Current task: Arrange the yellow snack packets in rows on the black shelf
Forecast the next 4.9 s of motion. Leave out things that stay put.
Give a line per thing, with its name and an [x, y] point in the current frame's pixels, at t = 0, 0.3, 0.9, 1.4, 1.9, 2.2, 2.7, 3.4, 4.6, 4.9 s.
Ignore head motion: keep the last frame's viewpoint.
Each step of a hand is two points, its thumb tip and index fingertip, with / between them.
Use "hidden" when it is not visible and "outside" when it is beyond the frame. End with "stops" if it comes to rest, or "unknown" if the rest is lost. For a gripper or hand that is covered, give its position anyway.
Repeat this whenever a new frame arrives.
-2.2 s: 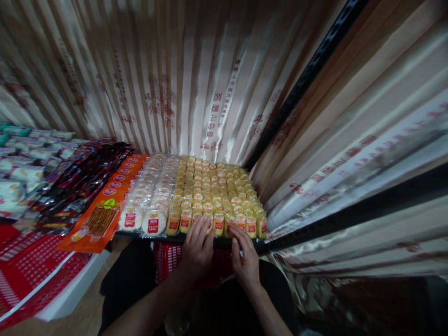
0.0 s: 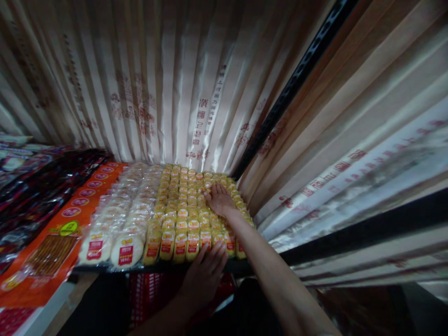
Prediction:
right hand: [206, 192]/[214, 185] [202, 187]/[209, 179] [204, 183]/[212, 177] [200, 180]/[206, 173] [213, 180]/[218, 175] [215, 192]/[222, 187] [212, 184]/[220, 179] [209, 184]/[215, 178] [213, 198]/[220, 189] [213, 198]/[219, 189]

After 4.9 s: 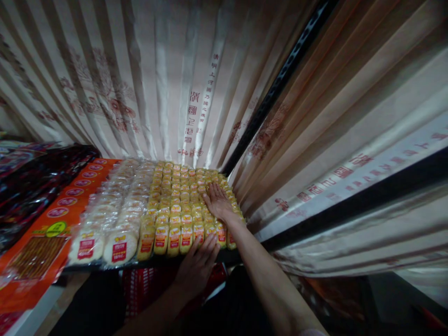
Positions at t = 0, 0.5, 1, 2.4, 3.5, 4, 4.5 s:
left hand: [213, 263]/[220, 246] [214, 264]/[220, 247] [214, 266]/[219, 248] [200, 288]/[209, 272] [131, 298]/[143, 265] [96, 301]/[115, 270] [54, 281]/[78, 254]
right hand: [205, 194]/[211, 185] [229, 197]/[232, 185] [235, 236]/[238, 216] [235, 252]/[243, 236] outside/[168, 299] outside/[132, 299] [80, 279]/[102, 250]

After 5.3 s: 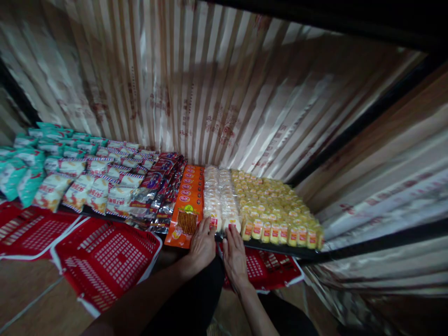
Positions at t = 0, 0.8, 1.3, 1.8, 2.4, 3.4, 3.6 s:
left hand: [211, 239]/[214, 225] [209, 242]/[212, 227] [197, 285]/[203, 271] unknown
right hand: [225, 243]/[226, 228] [217, 240]/[218, 225] [204, 275]/[205, 256] outside/[167, 327] outside outside outside

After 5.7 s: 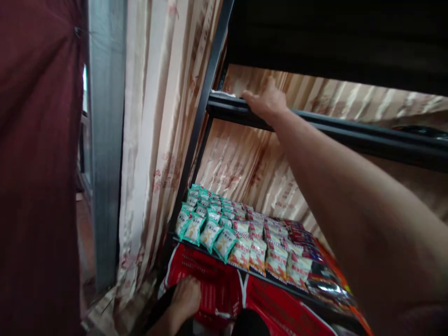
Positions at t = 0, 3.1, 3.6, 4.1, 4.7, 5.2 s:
smartphone in a white case: hidden hidden [251, 236] [213, 265] [217, 249] [217, 247]
left hand: [198, 292]/[199, 292] [197, 281]/[197, 288] [216, 248]/[224, 233] [194, 253]/[213, 247] [207, 237]/[221, 237] [208, 236]/[219, 234]

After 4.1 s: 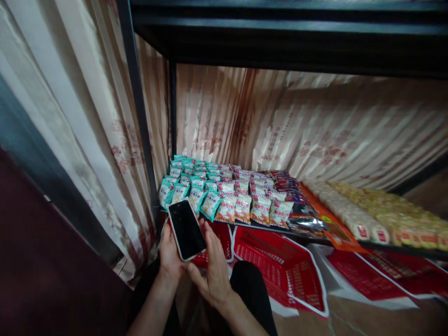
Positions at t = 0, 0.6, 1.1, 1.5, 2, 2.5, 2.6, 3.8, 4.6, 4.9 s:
smartphone in a white case: [187, 230] [200, 212] [201, 209] [188, 206] [182, 213] [199, 212] [202, 211] [184, 204] [186, 213] [188, 211]
left hand: [169, 222]/[189, 213] [188, 203]/[203, 200] [191, 202]/[203, 198] [178, 199]/[188, 195] [172, 206]/[182, 200] [191, 204]/[202, 201] [194, 203]/[207, 202] [175, 197]/[185, 193] [181, 205]/[190, 205] [183, 204]/[192, 203]
right hand: [193, 258]/[208, 230] [220, 208]/[220, 199] [217, 204]/[217, 194] [216, 207]/[219, 195] [215, 208]/[217, 196] [216, 205]/[217, 196] [214, 205]/[218, 195] [212, 205]/[208, 200] [206, 202]/[205, 197] [206, 203]/[204, 195]

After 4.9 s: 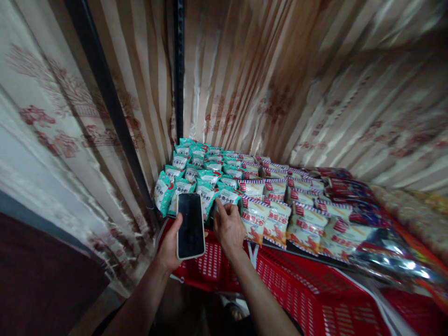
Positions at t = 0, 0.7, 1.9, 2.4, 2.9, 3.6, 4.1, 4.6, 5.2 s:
smartphone in a white case: [190, 225] [199, 222] [219, 316] outside outside outside outside outside outside
teal and white snack packet: [227, 201] [227, 202] [227, 215] stops
left hand: [184, 214]/[197, 212] [192, 213]/[204, 210] [185, 274]/[235, 277] [164, 304]/[214, 313] [167, 330]/[212, 328] outside [163, 331]/[233, 327] outside outside
right hand: [219, 213]/[217, 200] [225, 222]/[221, 208] [259, 265]/[249, 249] [253, 250]/[244, 233] [249, 259]/[239, 242] [245, 253]/[235, 238] [275, 318]/[244, 277] outside outside/[254, 315]

